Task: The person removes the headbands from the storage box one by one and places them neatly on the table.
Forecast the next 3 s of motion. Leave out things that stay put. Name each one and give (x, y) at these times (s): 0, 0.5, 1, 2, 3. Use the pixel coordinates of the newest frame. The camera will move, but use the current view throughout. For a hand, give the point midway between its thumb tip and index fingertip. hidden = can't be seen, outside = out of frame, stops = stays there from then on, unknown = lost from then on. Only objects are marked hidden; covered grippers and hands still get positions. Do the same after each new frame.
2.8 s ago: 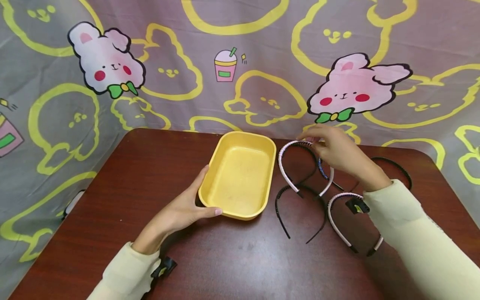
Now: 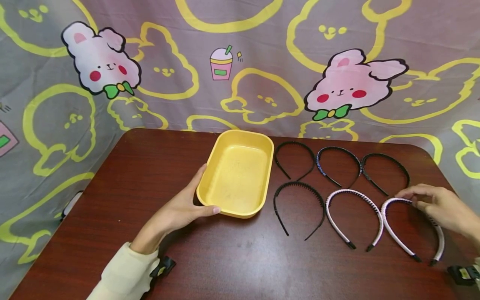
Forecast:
right hand: (407, 200) (404, 199) (404, 198) (404, 199) (391, 184)

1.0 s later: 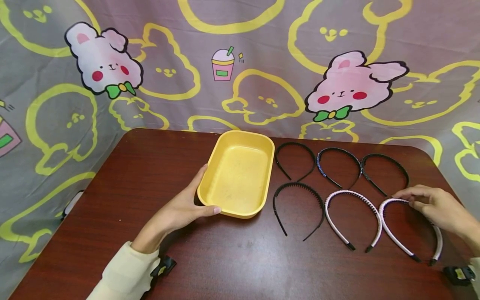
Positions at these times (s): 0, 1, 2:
right hand: (404, 200) (404, 200) (391, 185)

